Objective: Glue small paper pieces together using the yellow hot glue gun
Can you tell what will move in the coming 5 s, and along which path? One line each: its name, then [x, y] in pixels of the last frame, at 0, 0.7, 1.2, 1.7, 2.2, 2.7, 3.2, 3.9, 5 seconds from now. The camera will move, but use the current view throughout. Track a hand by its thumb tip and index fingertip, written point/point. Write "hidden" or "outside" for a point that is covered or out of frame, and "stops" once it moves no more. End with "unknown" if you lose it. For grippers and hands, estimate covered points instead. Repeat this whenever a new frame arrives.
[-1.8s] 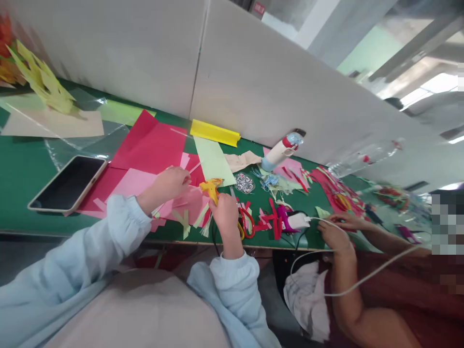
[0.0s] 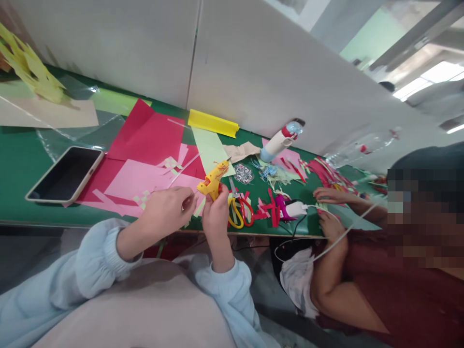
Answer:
yellow hot glue gun: [213, 181] [221, 178] [220, 179] [218, 179] [201, 177] [198, 178] [198, 177] [196, 177] [192, 178]
left hand: [195, 198]/[183, 208] [196, 206]/[205, 201] [198, 217]/[204, 209] [198, 210]/[200, 212] [193, 199]/[182, 223] [189, 200]/[178, 222] [186, 201]/[178, 224] [186, 201]/[176, 225] [179, 198]/[177, 218]
right hand: [210, 194]/[218, 183] [224, 188]/[212, 189] [221, 188]/[213, 196] [214, 191]/[209, 191] [202, 194]/[209, 179] [200, 194]/[207, 180] [199, 193]/[205, 180] [198, 193]/[204, 180] [194, 195]/[200, 180]

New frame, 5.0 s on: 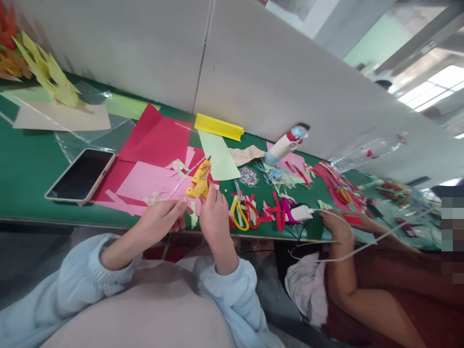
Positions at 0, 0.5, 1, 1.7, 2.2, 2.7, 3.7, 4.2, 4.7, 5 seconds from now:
yellow hot glue gun: [200, 180] [201, 179] [201, 180] [197, 180] [196, 183] [216, 172] [172, 188] [168, 201] [167, 205] [167, 206]
left hand: [189, 199]/[186, 219] [192, 199]/[186, 216] [190, 201]/[181, 219] [189, 202]/[182, 219] [185, 206]/[183, 221] [194, 194]/[195, 184] [186, 195]/[185, 191] [184, 208]/[179, 209] [183, 214]/[178, 217] [182, 214]/[177, 220]
right hand: [202, 197]/[208, 182] [202, 196]/[209, 182] [201, 197]/[208, 183] [199, 197]/[206, 182] [203, 198]/[206, 182] [218, 185]/[209, 191] [203, 199]/[202, 194] [199, 209]/[200, 223] [201, 214]/[199, 226] [200, 217]/[198, 229]

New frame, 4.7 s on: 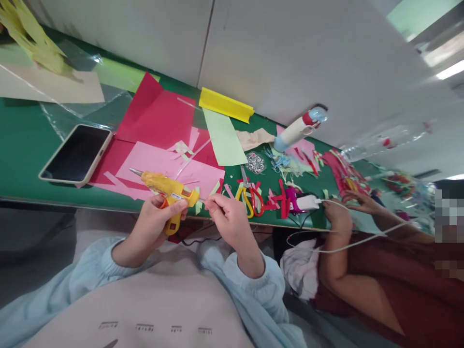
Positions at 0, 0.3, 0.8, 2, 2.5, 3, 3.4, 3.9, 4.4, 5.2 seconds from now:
yellow hot glue gun: [170, 191] [171, 193] [170, 193] [171, 197] [171, 194] [172, 183] [165, 179] [163, 178] [187, 183] [218, 186]
left hand: [189, 202]/[182, 204] [187, 202]/[181, 207] [186, 204]/[180, 208] [187, 208]/[182, 211] [190, 204]/[183, 204] [190, 194]/[186, 193] [186, 190]/[182, 187] [181, 185]/[180, 187] [201, 194]/[195, 193] [199, 203]/[199, 197]
right hand: [207, 202]/[205, 214] [206, 205]/[203, 217] [206, 207]/[204, 219] [209, 211]/[206, 223] [208, 207]/[205, 218] [206, 198]/[201, 200] [203, 202]/[203, 184] [208, 203]/[207, 209] [185, 207]/[180, 194] [217, 197]/[206, 201]

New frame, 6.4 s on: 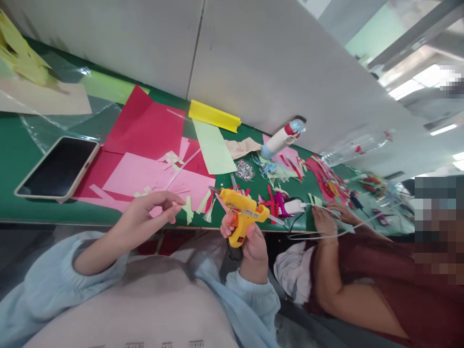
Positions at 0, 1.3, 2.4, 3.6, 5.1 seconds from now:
yellow hot glue gun: [242, 210] [236, 215] [199, 203] [194, 202] [195, 200]
small pink paper strip: [174, 206] [174, 193] stops
left hand: [180, 207]/[182, 207] [174, 198]/[180, 192] [171, 212]/[175, 203] [175, 209]/[174, 204] [170, 210]/[177, 202]
right hand: [251, 225]/[230, 225] [246, 231]/[223, 232] [198, 214]/[197, 221] [196, 209]/[194, 214] [198, 206]/[196, 218]

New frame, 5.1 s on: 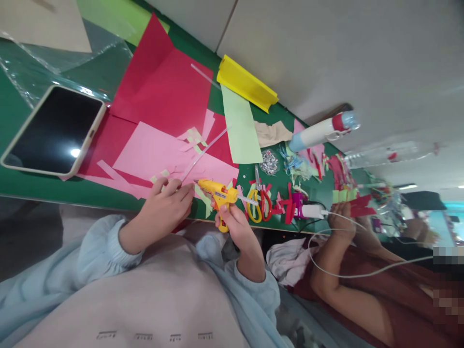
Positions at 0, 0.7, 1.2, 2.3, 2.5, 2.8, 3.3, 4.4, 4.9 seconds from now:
yellow hot glue gun: [219, 194] [222, 193] [227, 195] [230, 195] [231, 195] [230, 195] [225, 192] [229, 193] [257, 195]
right hand: [223, 204]/[217, 214] [225, 204]/[217, 210] [228, 205]/[219, 210] [230, 206]/[226, 217] [229, 205]/[222, 212] [228, 205]/[220, 209] [226, 204]/[218, 209] [229, 204]/[222, 213] [262, 204]/[244, 207]

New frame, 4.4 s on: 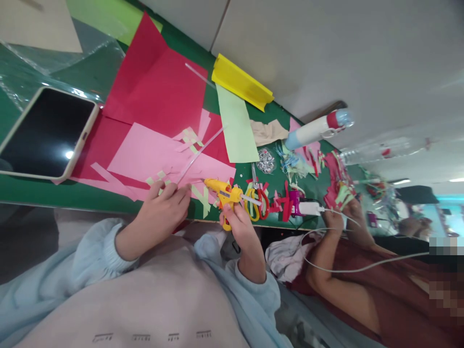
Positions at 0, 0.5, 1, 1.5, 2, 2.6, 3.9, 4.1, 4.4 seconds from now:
yellow hot glue gun: [225, 192] [253, 194] [275, 196] [274, 201] [276, 202] [308, 197] [250, 194] [246, 194] [238, 190]
left hand: [185, 203]/[191, 192] [187, 203]/[192, 191] [187, 204]/[190, 198] [187, 203]/[188, 200] [177, 193]/[181, 191] [173, 190]/[173, 182] [169, 199]/[186, 199] [175, 207]/[195, 211] [199, 234]/[209, 242]
right hand: [226, 204]/[220, 213] [259, 203]/[241, 206] [276, 209]/[260, 206] [271, 214]/[256, 208] [276, 221]/[254, 210] [305, 222]/[276, 206] [259, 208]/[234, 205] [254, 207]/[230, 205] [242, 202]/[221, 199]

